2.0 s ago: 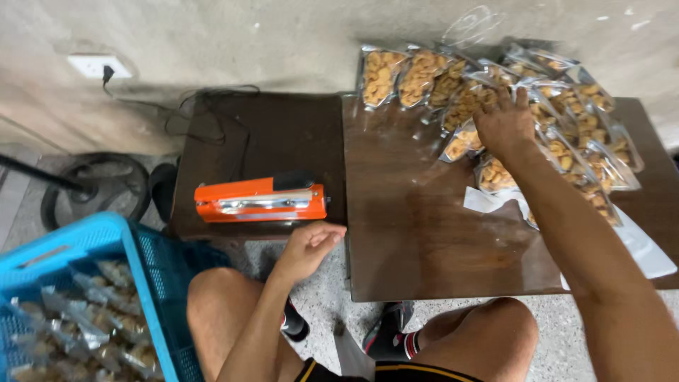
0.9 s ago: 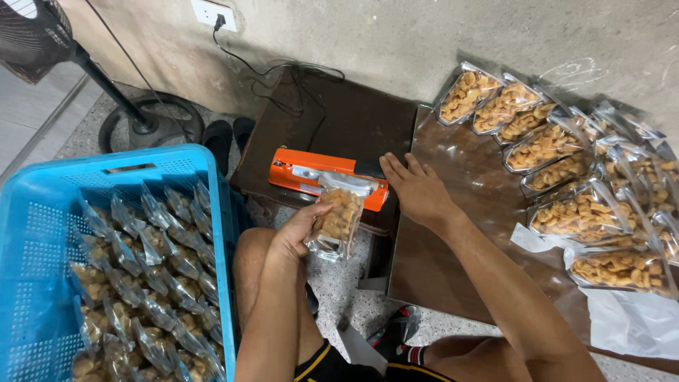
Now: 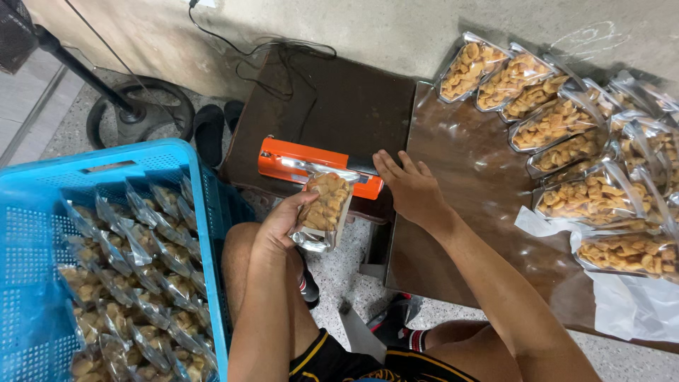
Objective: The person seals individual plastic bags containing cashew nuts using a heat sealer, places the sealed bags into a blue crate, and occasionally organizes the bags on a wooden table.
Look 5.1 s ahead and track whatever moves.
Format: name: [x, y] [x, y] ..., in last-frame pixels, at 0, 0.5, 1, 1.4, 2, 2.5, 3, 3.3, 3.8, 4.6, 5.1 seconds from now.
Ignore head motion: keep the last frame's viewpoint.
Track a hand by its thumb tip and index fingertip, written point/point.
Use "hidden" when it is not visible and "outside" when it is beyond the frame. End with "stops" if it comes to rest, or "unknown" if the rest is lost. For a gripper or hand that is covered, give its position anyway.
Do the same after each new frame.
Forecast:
clear bag of cashews: [324, 208] [323, 206] [333, 206] [352, 229] [239, 267] outside outside outside outside outside hidden
left hand: [315, 193]/[328, 190] [315, 192]/[329, 187] [324, 194]/[337, 191] [343, 226]/[355, 225] [217, 319]/[217, 251] [86, 359]/[62, 352] [99, 321]/[104, 325] [96, 317]/[105, 323] [108, 304]/[109, 312] [98, 315]/[82, 318] [77, 336]/[62, 357]
right hand: [397, 180]/[376, 155] [397, 184]/[377, 155] [408, 184]/[381, 145] [417, 193]/[420, 146] [300, 217]/[283, 208] outside outside outside outside outside outside

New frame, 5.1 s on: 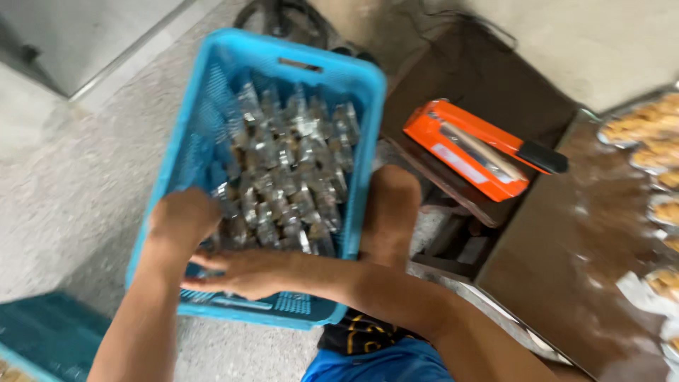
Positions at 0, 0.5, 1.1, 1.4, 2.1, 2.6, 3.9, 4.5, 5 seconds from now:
orange heat sealer: [469, 149] [469, 149] [469, 149] [469, 149] [469, 149] [469, 149] [457, 152] stops
clear bag of cashews: [637, 124] [637, 124] [637, 124] [637, 124] [611, 205] [499, 233] [457, 190] [462, 192] [462, 194]
left hand: [219, 206]/[199, 218] [240, 236]/[227, 238] [567, 258]/[531, 253] [572, 246]/[564, 243] [558, 224]/[549, 197] [518, 228]/[519, 221] [470, 174]/[469, 182] [472, 177]/[467, 188] [473, 181]/[468, 185]
right hand: [215, 287]/[190, 271] [309, 255]/[281, 239] [652, 243]/[673, 222] outside outside [564, 211]/[556, 209] [547, 213]/[542, 168] [538, 213]/[539, 169] [544, 213]/[545, 165]

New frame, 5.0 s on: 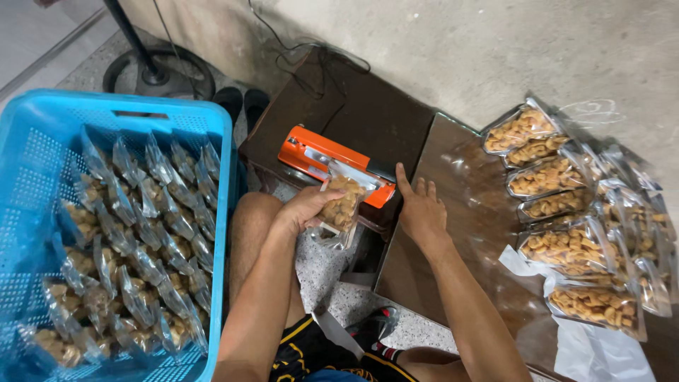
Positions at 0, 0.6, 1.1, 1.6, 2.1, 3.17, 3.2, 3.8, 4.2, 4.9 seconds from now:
clear bag of cashews: [342, 204] [374, 218] [185, 122] [171, 151] [180, 146] stops
clear bag of cashews: [568, 246] [568, 246] [568, 246] [568, 246] [568, 246] [484, 243] [468, 238] [346, 206] [344, 203] [342, 202]
left hand: [342, 191]/[344, 195] [371, 214]/[379, 202] [192, 134]/[179, 123] [177, 143]/[185, 148] [350, 180]/[350, 180] [479, 251]/[471, 204] [472, 252]/[466, 204] [353, 190]/[355, 194] [348, 184]/[351, 189] [345, 185]/[341, 189]
right hand: [411, 206]/[400, 163] [401, 227]/[395, 227] [314, 207]/[313, 168] [303, 206]/[305, 175] [410, 204]/[416, 179] [550, 234]/[546, 226] [540, 230]/[535, 221] [421, 181]/[413, 149] [417, 193]/[406, 157] [413, 199]/[399, 162]

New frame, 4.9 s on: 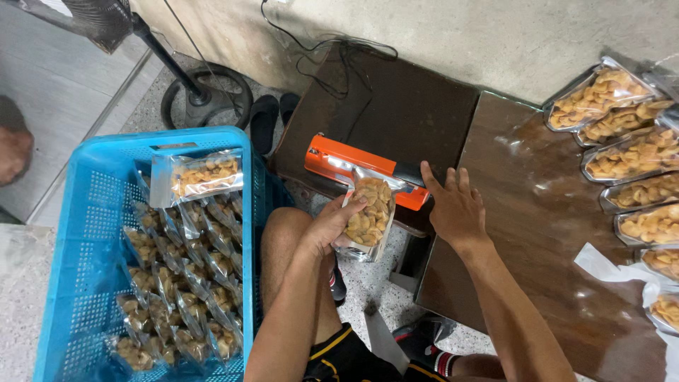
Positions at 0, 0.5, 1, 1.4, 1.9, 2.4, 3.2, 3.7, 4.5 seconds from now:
clear bag of cashews: [368, 213] [372, 222] [331, 223] [175, 206] [193, 207] [213, 213] stops
clear bag of cashews: [665, 310] [665, 310] [665, 310] [665, 310] [665, 310] [665, 310] outside [549, 309] [383, 207]
left hand: [365, 199]/[366, 201] [372, 214]/[371, 212] [326, 223]/[328, 206] [175, 205]/[180, 192] [207, 219]/[225, 217] [329, 228]/[333, 218] [566, 275]/[564, 280] [526, 335]/[528, 281] [378, 197]/[381, 204]
right hand: [446, 204]/[425, 164] [448, 198]/[434, 157] [375, 233]/[393, 194] [230, 235]/[224, 197] [237, 222]/[240, 218] [337, 246]/[334, 223] outside [622, 301]/[612, 295] [473, 199]/[456, 161]

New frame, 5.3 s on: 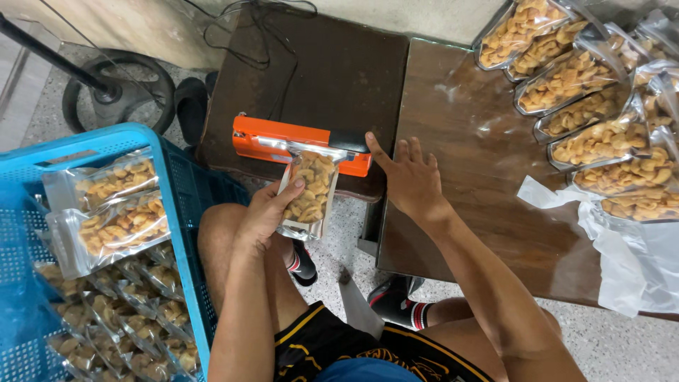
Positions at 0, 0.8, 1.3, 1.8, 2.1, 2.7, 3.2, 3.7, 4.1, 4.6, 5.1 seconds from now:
clear bag of cashews: [309, 190] [315, 194] [228, 187] [138, 266] [145, 284] stops
clear bag of cashews: [599, 142] [599, 142] [599, 142] [599, 142] [599, 142] [635, 158] [569, 183] [363, 200] [321, 182] [321, 186] [319, 189]
left hand: [300, 182]/[307, 189] [306, 198]/[312, 201] [212, 211]/[218, 196] [49, 275]/outside [128, 251]/[122, 248] [294, 205]/[299, 214] [447, 221]/[443, 203] [371, 209]/[367, 200] [315, 170]/[328, 177] stops
right hand: [396, 171]/[370, 134] [393, 167]/[372, 123] [237, 242]/[237, 160] [133, 279]/[110, 256] [159, 275]/[160, 270] [616, 128]/[664, 103] [649, 168]/[649, 167] [416, 155]/[414, 117] [397, 145]/[373, 109] [400, 155]/[373, 117] [397, 160]/[373, 123]

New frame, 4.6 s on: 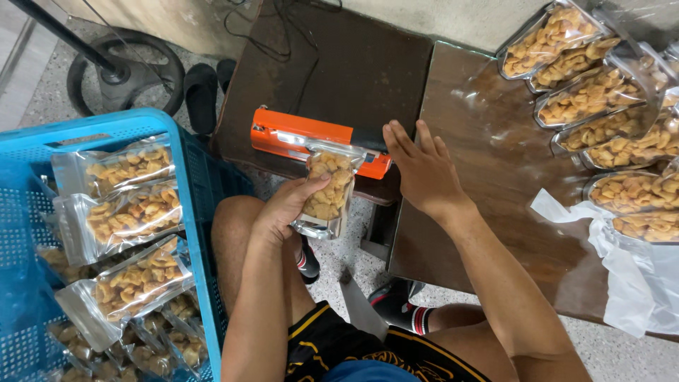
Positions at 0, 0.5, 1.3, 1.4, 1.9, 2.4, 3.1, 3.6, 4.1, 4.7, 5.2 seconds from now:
clear bag of cashews: [328, 190] [329, 192] [336, 211] [333, 216] [276, 242] [133, 322] [134, 353] [163, 311] stops
clear bag of cashews: [597, 131] [597, 131] [597, 131] [597, 131] [597, 131] [597, 131] [597, 131] [597, 131] [563, 158] [518, 194] [362, 199]
left hand: [326, 176]/[337, 182] [327, 179]/[336, 185] [337, 203]/[343, 207] [333, 211]/[339, 209] [264, 235]/[288, 220] [71, 338]/[160, 288] [111, 317]/[101, 324] [79, 275]/[78, 278] [343, 205]/[341, 215] [446, 233]/[434, 193] [363, 216]/[358, 184]
right hand: [414, 167]/[389, 127] [410, 172]/[388, 133] [419, 173]/[399, 125] [413, 175]/[412, 127] [306, 239]/[307, 206] [160, 311]/[161, 250] [168, 340]/[122, 323] [190, 297]/[172, 278] [588, 101]/[674, 73] [591, 186]/[574, 180] [439, 167]/[442, 116]

